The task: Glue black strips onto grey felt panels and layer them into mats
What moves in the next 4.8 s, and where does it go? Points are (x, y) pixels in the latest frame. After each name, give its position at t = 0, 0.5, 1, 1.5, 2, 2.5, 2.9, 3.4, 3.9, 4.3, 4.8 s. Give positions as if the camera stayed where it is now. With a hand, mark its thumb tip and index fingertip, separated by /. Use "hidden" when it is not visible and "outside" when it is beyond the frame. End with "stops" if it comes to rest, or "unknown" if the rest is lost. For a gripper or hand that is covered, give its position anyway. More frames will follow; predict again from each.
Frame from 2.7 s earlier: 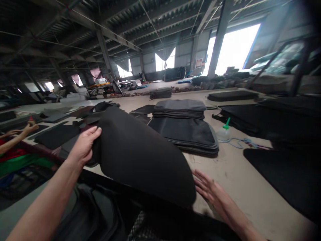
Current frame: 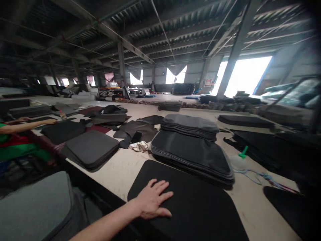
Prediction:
amber glue bottle with green nozzle: hidden hidden hidden (155, 187) (144, 181) (150, 164) (163, 162) (239, 193) (280, 225) outside outside
left hand: (171, 217)/(174, 193) (170, 216)/(173, 191) (169, 210)/(170, 187) (174, 225)/(173, 194) (171, 218)/(171, 193) (172, 218)/(173, 196) (173, 218)/(174, 195) (174, 220)/(176, 199) (173, 220)/(176, 199) (173, 220)/(176, 200) (172, 216)/(176, 199)

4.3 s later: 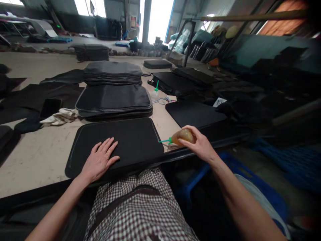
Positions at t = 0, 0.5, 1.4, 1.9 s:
amber glue bottle with green nozzle: (183, 138) (177, 154) (91, 162) (90, 164)
left hand: (118, 157)/(118, 143) (116, 156)/(117, 143) outside/(27, 152) outside/(23, 162)
right hand: (180, 139)/(182, 129) (176, 158)/(179, 146) (88, 168)/(94, 153) (89, 167)/(92, 153)

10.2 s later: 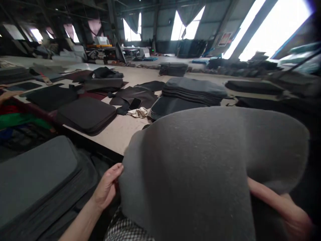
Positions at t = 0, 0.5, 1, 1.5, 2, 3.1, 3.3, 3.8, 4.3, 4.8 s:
grey felt panel: (206, 171) (179, 173) (182, 166) (181, 170) (178, 164) (176, 162) (176, 161) (175, 161) (174, 160) (177, 161)
left hand: (124, 167)/(127, 167) (138, 144)/(134, 144) (141, 144)/(138, 143) (139, 145)/(135, 143) (139, 141)/(135, 141) (136, 141)/(133, 140) (136, 141)/(132, 140) (136, 141)/(132, 140) (136, 142)/(133, 141) (138, 140)/(135, 137)

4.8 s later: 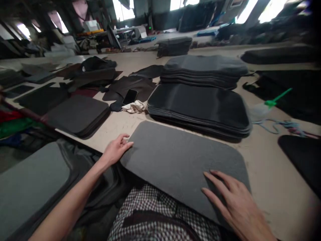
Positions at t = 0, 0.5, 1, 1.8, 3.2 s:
grey felt panel: (181, 164) (180, 161) (179, 160) (170, 151) (170, 151)
left hand: (132, 143)/(130, 138) (130, 148)/(128, 141) (130, 146)/(127, 138) (160, 160)/(163, 143) (159, 159)/(164, 143)
right hand: (207, 191)/(205, 174) (206, 195)/(205, 175) (206, 190)/(204, 172) (209, 186)/(211, 173) (198, 187)/(190, 167)

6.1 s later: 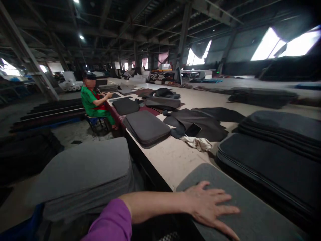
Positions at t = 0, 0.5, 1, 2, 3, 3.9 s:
amber glue bottle with green nozzle: hidden outside (226, 203) (237, 180) outside hidden
left hand: outside/(241, 211) outside/(255, 234) outside/(247, 230) outside/(254, 230) outside/(256, 237) outside

